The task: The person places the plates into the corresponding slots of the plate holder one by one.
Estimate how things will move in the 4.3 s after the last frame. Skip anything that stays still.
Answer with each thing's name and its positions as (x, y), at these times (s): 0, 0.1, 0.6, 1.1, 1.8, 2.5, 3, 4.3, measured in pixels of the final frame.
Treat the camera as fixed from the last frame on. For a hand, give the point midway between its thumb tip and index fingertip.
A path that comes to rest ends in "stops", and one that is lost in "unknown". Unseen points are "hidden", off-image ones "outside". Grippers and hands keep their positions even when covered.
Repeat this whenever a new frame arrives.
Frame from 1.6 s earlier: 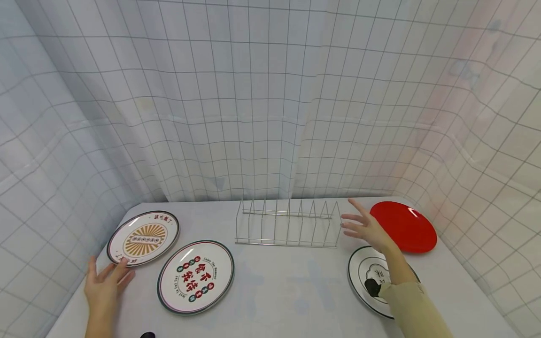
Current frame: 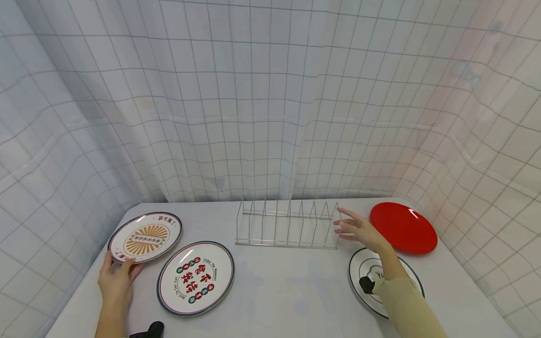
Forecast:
white plate with orange sunburst: (145, 238) (145, 238) (146, 238) (150, 230) (222, 194) (293, 195) (311, 199) (320, 215)
left hand: (111, 255) (110, 254) (109, 251) (114, 239) (188, 195) (267, 187) (292, 189) (315, 208)

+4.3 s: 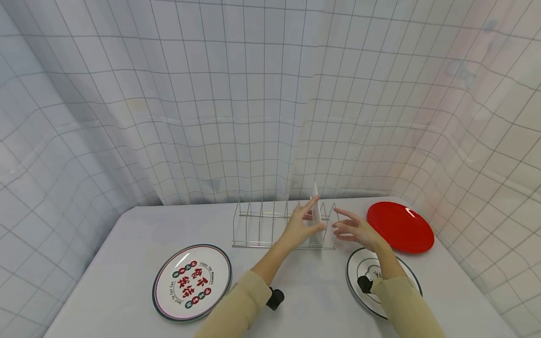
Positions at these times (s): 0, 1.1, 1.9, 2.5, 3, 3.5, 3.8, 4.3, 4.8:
white plate with red characters: (192, 282) (192, 282) (192, 282) (195, 278) (198, 274) (190, 259) (184, 226) (243, 197) (285, 198)
left hand: (313, 209) (183, 245) (148, 276) (159, 277) (161, 270) (152, 254) (149, 227) (213, 195) (262, 192)

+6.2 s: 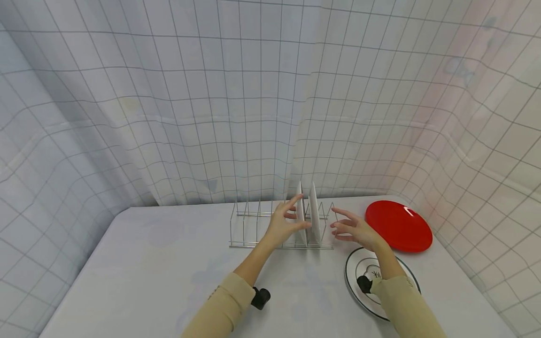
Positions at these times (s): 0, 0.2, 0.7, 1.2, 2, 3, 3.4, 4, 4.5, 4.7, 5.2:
white plate with black emblem: (380, 281) (380, 281) (380, 281) (380, 281) (383, 283) (383, 266) (380, 250) (339, 203) (277, 177) (265, 182) (269, 196)
left hand: (298, 208) (298, 209) (302, 222) (336, 262) (343, 269) (343, 256) (340, 239) (304, 197) (245, 177) (234, 180) (243, 190)
right hand: (325, 217) (326, 217) (358, 218) (410, 246) (407, 277) (401, 268) (401, 253) (368, 223) (333, 219) (327, 218) (326, 220)

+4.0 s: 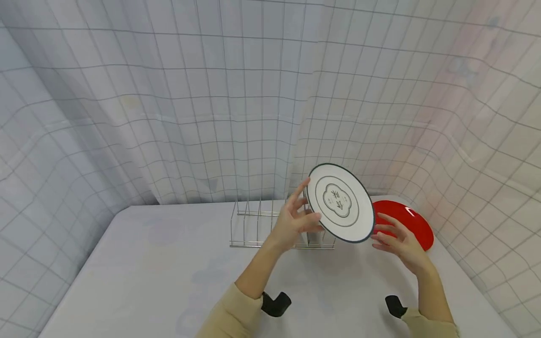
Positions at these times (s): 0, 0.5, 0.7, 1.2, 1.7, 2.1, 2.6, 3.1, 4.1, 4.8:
white plate with black emblem: (341, 203) (280, 177) (267, 181) (270, 195) (284, 201) (291, 211) (291, 213) (295, 208) stops
left hand: (306, 197) (246, 177) (235, 180) (244, 190) (267, 194) (281, 205) (281, 208) (285, 201) (360, 215) (350, 230)
right hand: (370, 224) (334, 219) (328, 218) (327, 220) (327, 220) (327, 220) (327, 220) (344, 216) (423, 230) (422, 239)

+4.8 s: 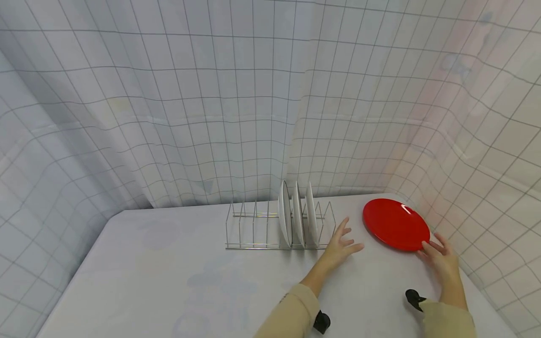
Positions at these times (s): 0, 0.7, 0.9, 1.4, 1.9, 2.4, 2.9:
red plate: (396, 225) (391, 228) (387, 234) (381, 247) (383, 242) (376, 214) (333, 182)
left hand: (347, 230) (349, 241) (347, 242) (346, 247) (348, 238) (341, 207) (301, 177)
right hand: (419, 237) (408, 242) (406, 245) (402, 250) (405, 249) (400, 223) (367, 207)

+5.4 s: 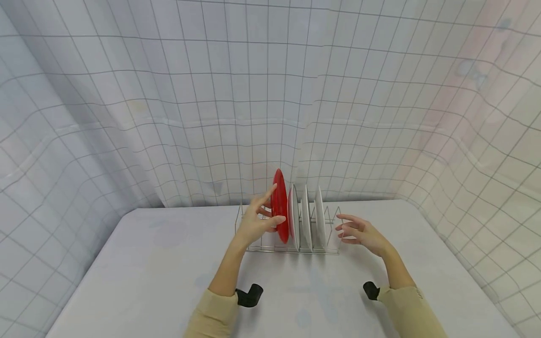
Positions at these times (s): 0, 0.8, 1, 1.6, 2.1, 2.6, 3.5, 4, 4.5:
wire plate rack: (288, 230) (288, 230) (288, 230) (288, 231) (288, 232) (283, 239) stops
left hand: (270, 201) (272, 213) (269, 214) (240, 225) (237, 226) (228, 211) (262, 237) (305, 256) (309, 255)
right hand: (331, 223) (331, 223) (331, 223) (329, 209) (328, 214) (323, 233) stops

